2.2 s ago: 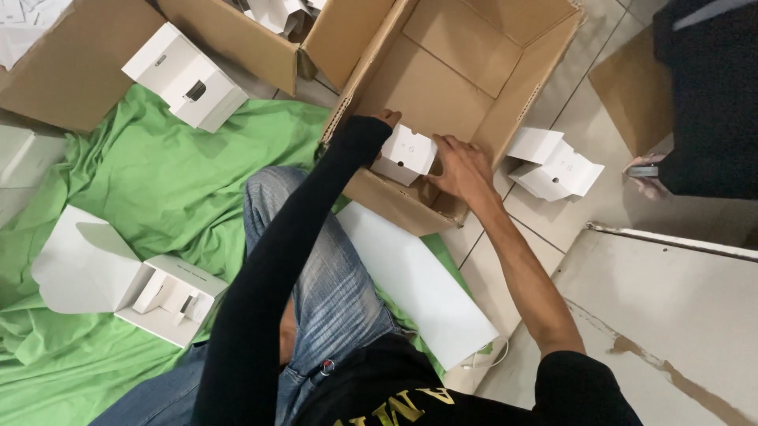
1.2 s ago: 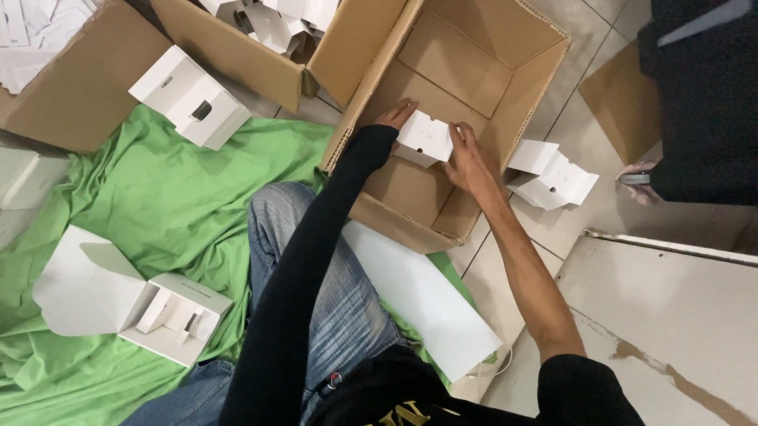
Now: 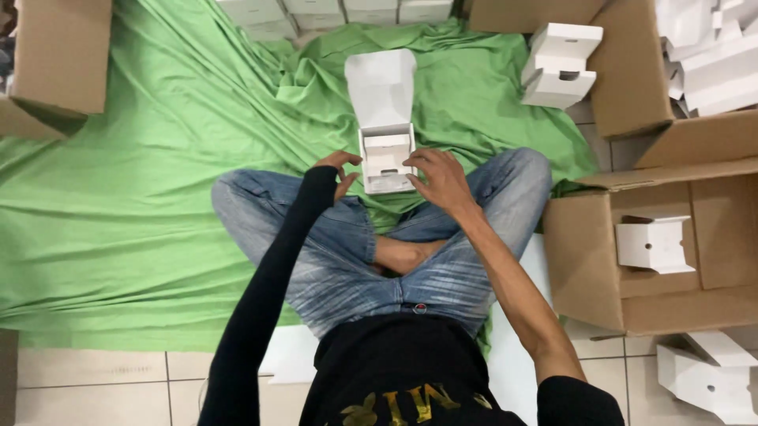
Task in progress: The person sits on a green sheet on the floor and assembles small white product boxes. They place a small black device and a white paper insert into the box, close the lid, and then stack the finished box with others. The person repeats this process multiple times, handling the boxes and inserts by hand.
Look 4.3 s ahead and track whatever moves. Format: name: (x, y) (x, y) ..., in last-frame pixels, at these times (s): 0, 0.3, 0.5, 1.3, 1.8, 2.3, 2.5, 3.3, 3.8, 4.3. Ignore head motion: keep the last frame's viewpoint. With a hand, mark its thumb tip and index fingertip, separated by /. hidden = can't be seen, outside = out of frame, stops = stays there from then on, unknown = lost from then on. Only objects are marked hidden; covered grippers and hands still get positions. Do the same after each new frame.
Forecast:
white cardboard insert with slot: (387, 160) (380, 154) (381, 150) (411, 146) (417, 148) (452, 151) (487, 163) (506, 188) (584, 54) (573, 33)
left hand: (356, 176)/(355, 165) (364, 180)/(368, 160) (367, 175)/(372, 151) (387, 152)/(387, 145) (398, 142)/(399, 141) (431, 126)/(425, 101) (465, 123)/(467, 123) (494, 171)/(491, 164) (563, 35)/(561, 35) (555, 10)/outside
right hand: (410, 177)/(406, 164) (399, 176)/(391, 164) (397, 166)/(390, 155) (413, 154)/(418, 124) (436, 145)/(433, 128) (477, 178)/(463, 157) (517, 182)/(500, 162) (567, 183)/(572, 166) (633, 39)/(637, 34) (625, 14)/outside

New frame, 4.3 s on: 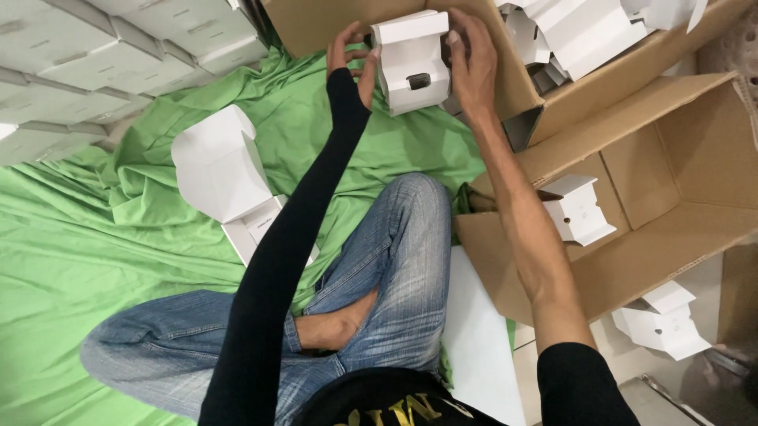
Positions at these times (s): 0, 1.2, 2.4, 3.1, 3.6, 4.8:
white product box: (246, 215) (246, 215) (246, 215) (246, 215) (246, 215) (277, 212)
white cardboard insert with slot: (413, 63) (408, 75) (402, 98) stops
white paper leaflet: (263, 225) (263, 225) (282, 241) (291, 241) (290, 233) hidden
left hand: (378, 54)/(360, 27) (350, 95)/(344, 77) (286, 238)/(281, 228) (244, 262)/(229, 231) (279, 237)/(266, 231) (211, 175)/(237, 171)
right hand: (454, 42)/(453, 16) (422, 67)/(432, 33) (271, 245)/(272, 221) (299, 256)/(310, 211) (298, 252)/(300, 214) (277, 155)/(270, 157)

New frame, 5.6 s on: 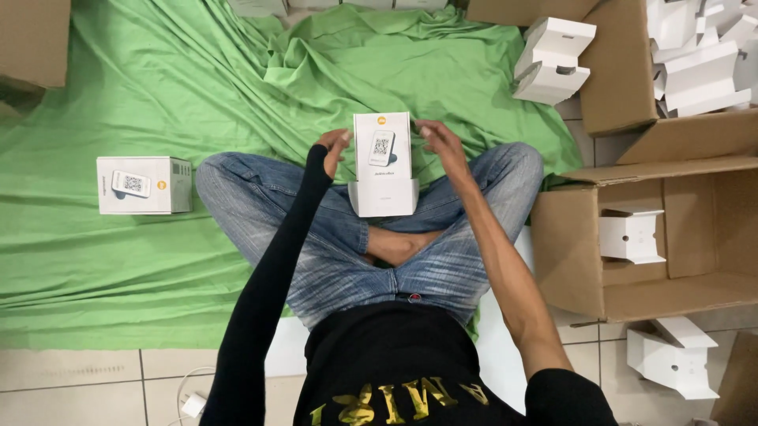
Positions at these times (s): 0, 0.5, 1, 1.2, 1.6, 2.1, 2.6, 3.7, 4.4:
white product box: (383, 163) (382, 160) (381, 153) (382, 134) (381, 132) (380, 118) (381, 144) outside outside
left hand: (346, 137)/(348, 131) (370, 198)/(356, 175) (367, 190)/(353, 165) (364, 171)/(351, 143) (358, 172)/(350, 144) (360, 155)/(346, 119) (366, 141)/(353, 118) outside (73, 175)/(12, 178)
right hand: (425, 130)/(418, 123) (404, 191)/(413, 167) (407, 189)/(414, 157) (406, 173)/(412, 140) (402, 177)/(411, 143) (398, 158)/(414, 114) (402, 143)/(411, 120) outside (129, 116)/(110, 87)

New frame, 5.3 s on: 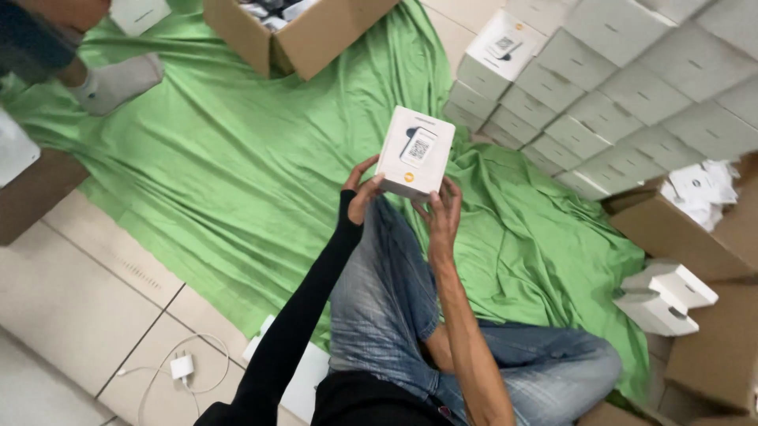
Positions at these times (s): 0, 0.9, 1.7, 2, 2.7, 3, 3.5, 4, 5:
white product box: (416, 151) (495, 250) (495, 261) (492, 266) (503, 263) (506, 272) (507, 267) (516, 250) (505, 252)
left hand: (379, 178)/(377, 158) (485, 221)/(482, 203) (481, 262)/(474, 251) (481, 256)/(477, 250) (478, 256)/(477, 242) (480, 263)/(482, 243) (471, 265)/(474, 250) (521, 212)/(523, 179) (497, 274)/(525, 240)
right hand: (436, 194)/(443, 177) (552, 298)/(545, 278) (504, 286)/(518, 293) (498, 303)/(495, 300) (487, 304)/(506, 290) (482, 305)/(497, 288) (503, 275)/(506, 270) (492, 293)/(497, 262) (532, 291)/(554, 257)

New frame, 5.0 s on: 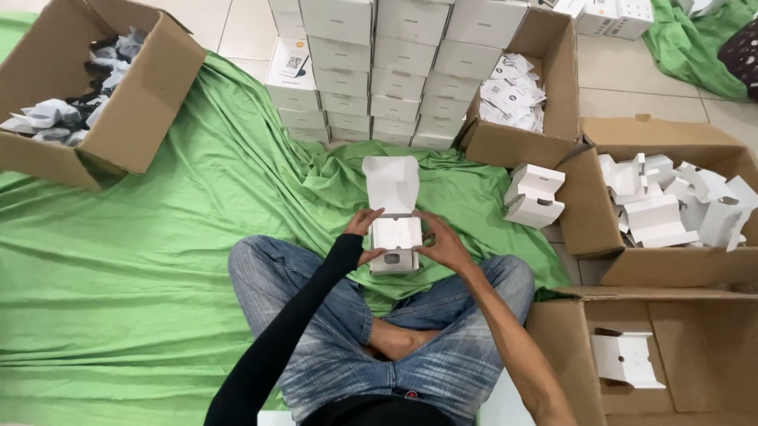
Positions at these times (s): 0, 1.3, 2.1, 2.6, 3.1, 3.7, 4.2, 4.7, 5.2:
white cardboard insert with round hole: (396, 234) (666, 369) (620, 366) (615, 349) stops
white cardboard insert with slot: (394, 260) (394, 260) (394, 260) (394, 260) (386, 238) (387, 238) (381, 235) (417, 259) (531, 199)
left hand: (381, 252)/(383, 212) (645, 342)/(700, 341) (619, 346)/(654, 346) (516, 254)/(535, 232) (375, 253)/(377, 235) (371, 251)/(377, 242) (364, 242)/(361, 231) (398, 245)/(394, 242) (509, 201)/(507, 183)
right hand: (415, 249)/(414, 212) (676, 405)/(728, 393) (644, 393)/(680, 372) (599, 295)/(620, 273) (399, 260)/(395, 241) (404, 251)/(395, 244) (401, 257)/(389, 243) (443, 254)/(443, 246) (559, 205)/(562, 194)

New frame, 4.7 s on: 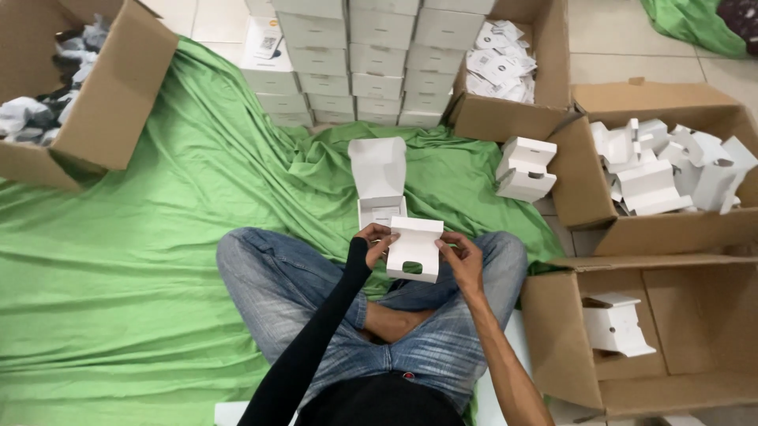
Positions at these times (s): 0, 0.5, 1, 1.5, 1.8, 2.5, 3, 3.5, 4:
white cardboard insert with slot: (415, 248) (529, 182) (531, 161) (535, 154) (526, 157) (520, 162) stops
white paper leaflet: (384, 217) (384, 217) (384, 217) (384, 217) (384, 217) (382, 232) (382, 216) (383, 216) (382, 227)
left hand: (394, 237)/(390, 234) (506, 185)/(504, 167) (518, 165)/(506, 138) (532, 171)/(524, 132) (523, 174)/(507, 150) (384, 214)/(388, 200) (394, 243)/(390, 220) (393, 244)/(391, 221) (369, 229)/(375, 217)
right hand: (440, 243)/(440, 236) (557, 188)/(560, 176) (558, 157)/(566, 149) (542, 154)/(553, 136) (543, 152)/(557, 143) (396, 225)/(393, 210) (391, 246)/(389, 237) (389, 250)/(386, 241) (386, 224)/(386, 216)

